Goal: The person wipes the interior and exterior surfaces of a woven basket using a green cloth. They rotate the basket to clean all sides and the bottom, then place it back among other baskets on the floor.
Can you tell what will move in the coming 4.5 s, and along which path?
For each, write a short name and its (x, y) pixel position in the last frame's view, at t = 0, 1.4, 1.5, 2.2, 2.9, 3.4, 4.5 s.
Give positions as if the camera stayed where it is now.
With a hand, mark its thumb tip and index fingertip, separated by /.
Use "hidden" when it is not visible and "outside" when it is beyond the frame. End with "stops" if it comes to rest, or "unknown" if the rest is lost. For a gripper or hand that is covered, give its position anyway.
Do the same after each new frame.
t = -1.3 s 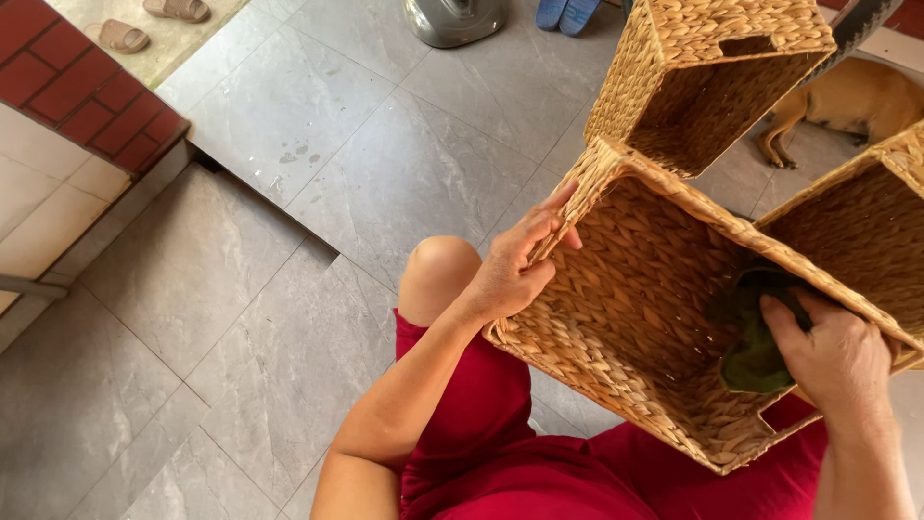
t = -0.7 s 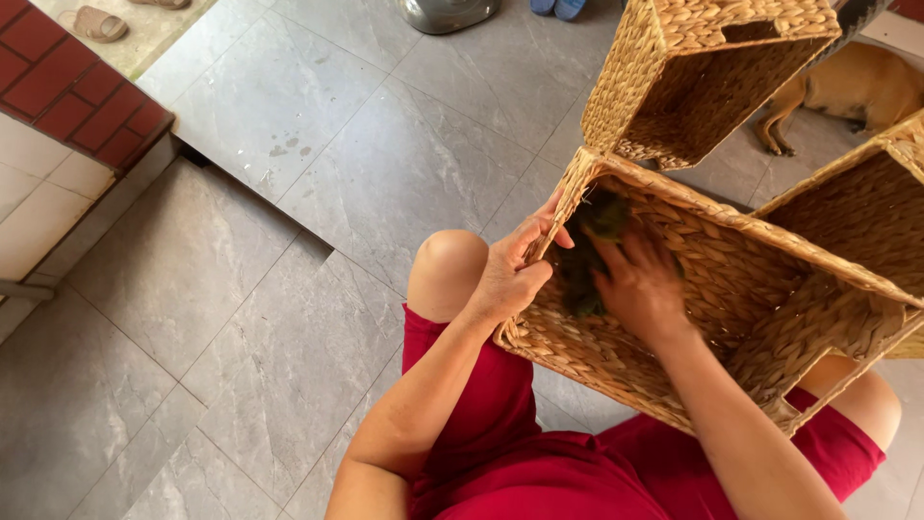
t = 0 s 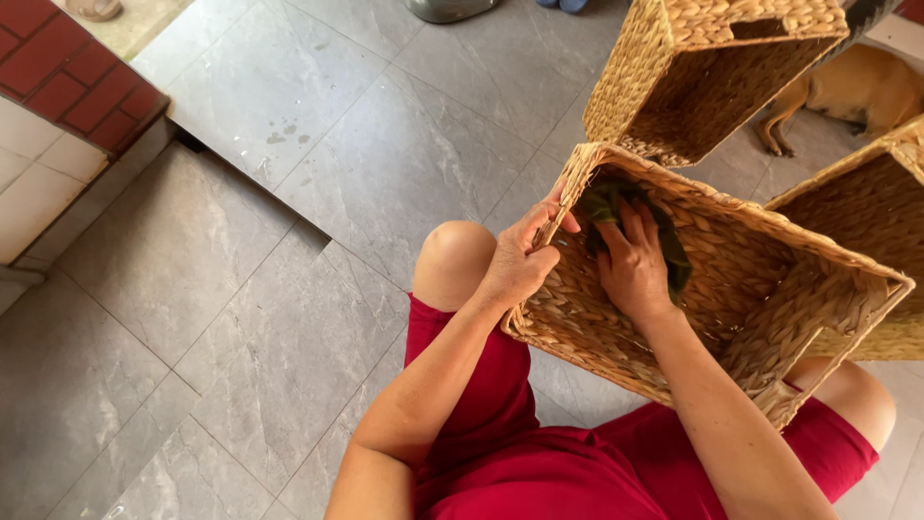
green cloth: (624, 224) (675, 306) (664, 302) (596, 299) (538, 287) (654, 303) (636, 308)
small woven basket: (700, 286) (662, 273) (656, 271) (659, 262) stops
left hand: (552, 251)/(574, 230) (528, 242)/(552, 218) (526, 240)/(551, 216) (527, 242)/(549, 217) (528, 240)/(551, 215) (534, 241)/(552, 217) (536, 252)/(551, 218)
right hand: (606, 255)/(601, 217) (684, 323)/(685, 298) (670, 326)/(671, 307) (610, 323)/(604, 299) (534, 298)/(519, 276) (659, 302)/(669, 273) (632, 340)/(636, 322)

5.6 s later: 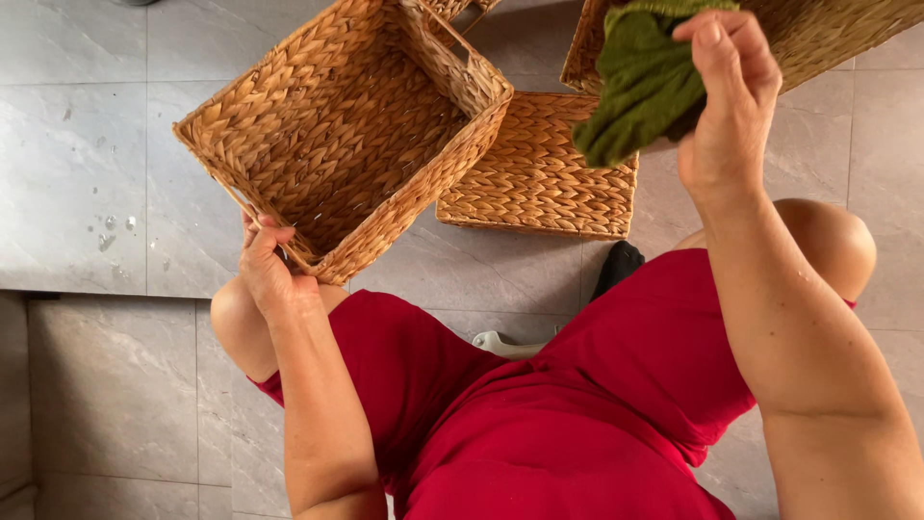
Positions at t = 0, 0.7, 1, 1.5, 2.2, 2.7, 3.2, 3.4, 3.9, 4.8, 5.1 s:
green cloth: (642, 79) (671, 109) (660, 81) outside outside outside (906, 72) (677, 170) (449, 315) (674, 135) (724, 141)
small woven basket: (346, 130) (306, 128) (251, 79) outside (292, 49) stops
large woven basket: (794, 36) (794, 36) (794, 36) (794, 36) outside outside outside (558, 72) (457, 211) (452, 239) (490, 313)
left hand: (290, 235)/(265, 209) (264, 211)/(239, 203) (237, 52)/(228, 56) (375, 15)/outside (370, 85)/(380, 72) (396, 100)/(406, 83) (322, 75)/(335, 51) (255, 69)/(259, 36) (383, 257)/(376, 207) (416, 327)/(370, 321) (454, 310)/(397, 308)
right hand: (710, 27)/(691, 53) (723, 76)/(707, 95) (705, 49)/(685, 61) outside outside outside outside (695, 120)/(630, 87) (480, 352)/(473, 340) (846, 60)/(822, 72) (823, 106)/(814, 91)

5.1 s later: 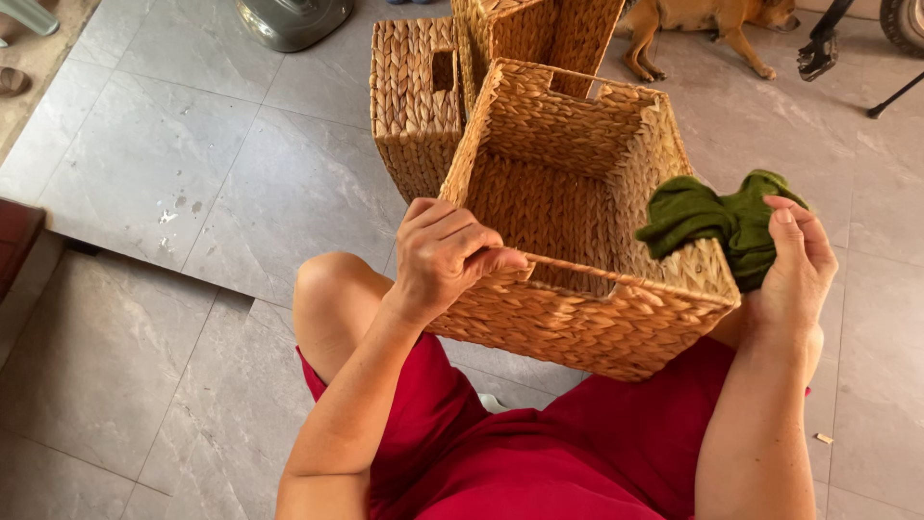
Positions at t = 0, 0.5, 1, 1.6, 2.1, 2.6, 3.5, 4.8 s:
green cloth: (718, 224) (733, 209) (723, 186) (609, 240) (604, 254) (688, 145) (518, 187) (610, 202)
large woven basket: (577, 224) (593, 233) (543, 281) (423, 306) (430, 319) (439, 319) (506, 274) (493, 254)
rectangular woven basket: hidden hidden hidden (600, 260) (607, 253) (662, 143) (628, 129) (628, 129)
left hand: (528, 260)/(490, 252) (535, 288)/(491, 280) (423, 298)/(398, 290) (281, 320)/(261, 327) (238, 308)/(230, 314) (308, 285)/(301, 291) (431, 171)/(431, 193) (410, 158)/(428, 177)
right hand: (783, 211)/(778, 201) (816, 191)/(795, 191) (820, 144)/(807, 154) (547, 267)/(547, 250) (550, 303)/(557, 290) (649, 176)/(674, 176) (568, 247)/(582, 216) (645, 156)/(667, 116)

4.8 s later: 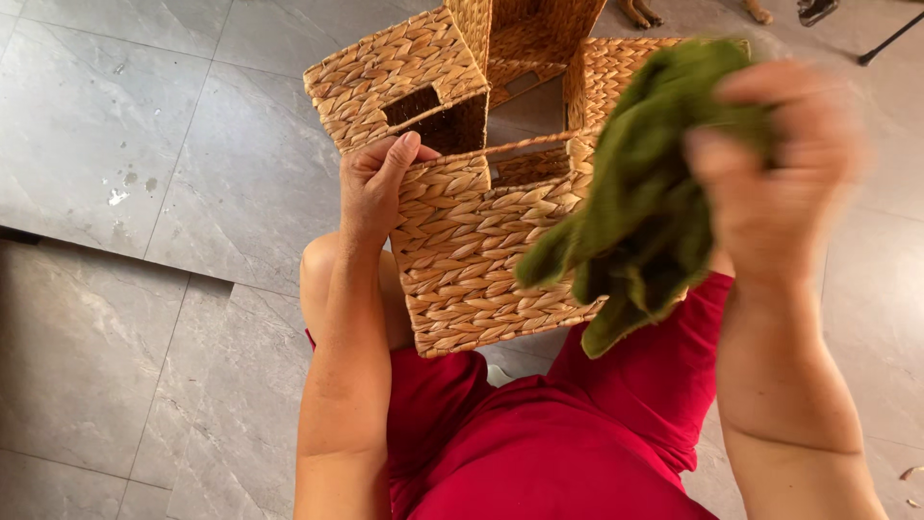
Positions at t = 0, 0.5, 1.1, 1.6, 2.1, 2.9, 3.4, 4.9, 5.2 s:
green cloth: (650, 188) (540, 210) (501, 215) (520, 227) (529, 214) (616, 243) (397, 265) (590, 207) (636, 178)
large woven basket: (513, 246) (529, 231) (533, 228) (533, 227) (531, 226) (530, 223) (529, 215) stops
left hand: (411, 136)/(431, 157) (406, 136)/(425, 154) (407, 128)/(429, 149) (402, 129)/(426, 149) (399, 128)/(423, 148) (403, 129)/(425, 151) (384, 125)/(412, 146) (398, 124)/(424, 143) (400, 120)/(425, 139)
right hand: (695, 135)/(723, 88) (544, 220)/(517, 192) (506, 232)/(490, 226) (537, 225)/(515, 194) (546, 239)/(524, 213) (640, 240)/(627, 215) (423, 316)/(383, 297) (617, 195)/(605, 170) (640, 170)/(675, 128)

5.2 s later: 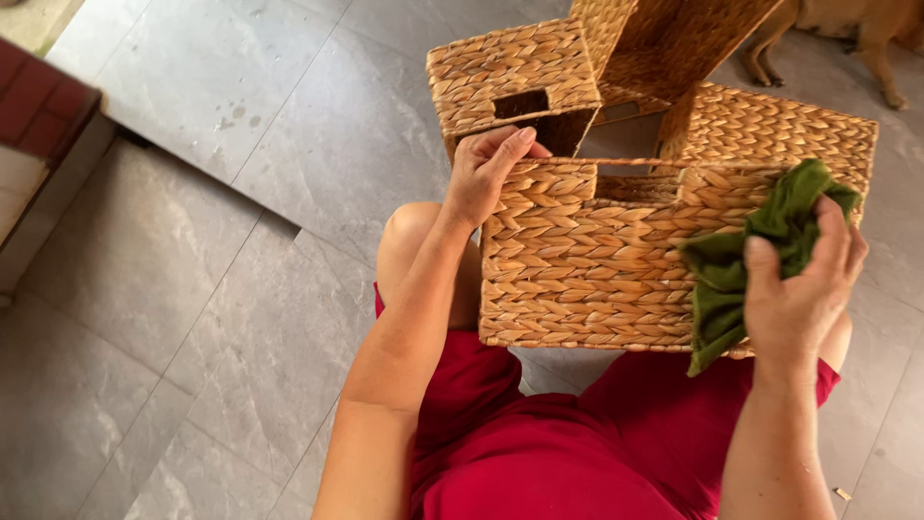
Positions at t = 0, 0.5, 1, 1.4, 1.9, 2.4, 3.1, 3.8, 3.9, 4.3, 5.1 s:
green cloth: (751, 253) (628, 189) (669, 212) (506, 234) (700, 255) (467, 307) (518, 276) (727, 249) (692, 241) (485, 252) (488, 265)
large woven basket: (628, 257) (627, 256) (628, 264) (632, 262) (623, 264) (623, 252) (616, 255) (614, 263) (620, 262) (630, 256) (647, 255)
left hand: (526, 133)/(542, 156) (522, 137)/(535, 157) (522, 141)/(539, 166) (513, 143)/(533, 169) (516, 147)/(533, 170) (498, 145)/(516, 171) (495, 142)/(514, 170) (504, 143)/(521, 165) (505, 142)/(524, 162) (507, 140)/(522, 157) (521, 128)/(540, 143)
right hand: (759, 247)/(814, 213) (632, 239)/(622, 199) (677, 255)/(665, 231) (528, 290)/(508, 252) (654, 300)/(706, 267) (499, 360)/(481, 328) (525, 329)/(515, 301) (732, 263)/(742, 241) (688, 261)/(698, 236) (510, 303)/(502, 264) (497, 305)/(485, 266)

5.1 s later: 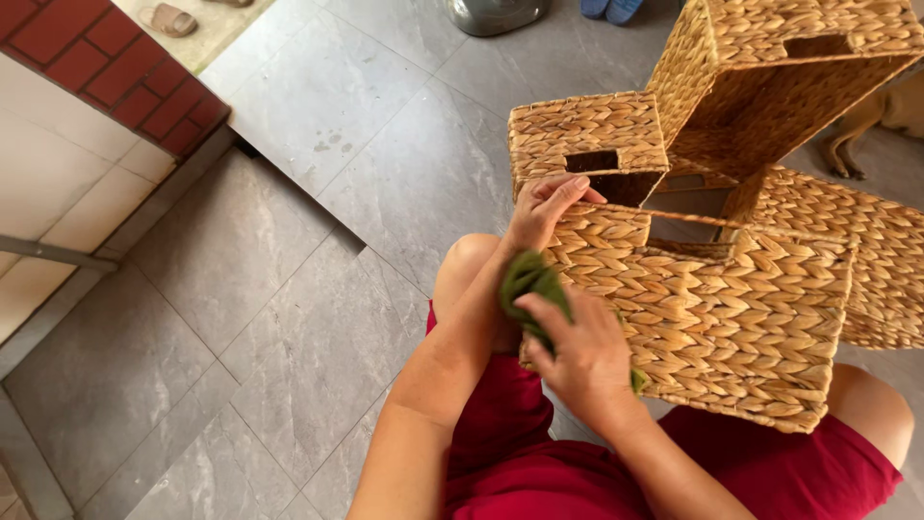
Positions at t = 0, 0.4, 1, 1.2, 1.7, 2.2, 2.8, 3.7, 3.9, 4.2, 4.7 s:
green cloth: (534, 296) (734, 332) (509, 336) (544, 337) (729, 320) (599, 281) (691, 271) (780, 288) (692, 282) (553, 287) (767, 324)
right hand: (537, 335)/(531, 295) (742, 357)/(747, 329) (521, 375)/(505, 342) (571, 386)/(550, 345) (733, 342)/(738, 317) (611, 322)/(604, 276) (688, 279)/(698, 252) (740, 305)/(793, 276) (658, 292)/(684, 257) (545, 339)/(541, 294) (760, 331)/(782, 313)

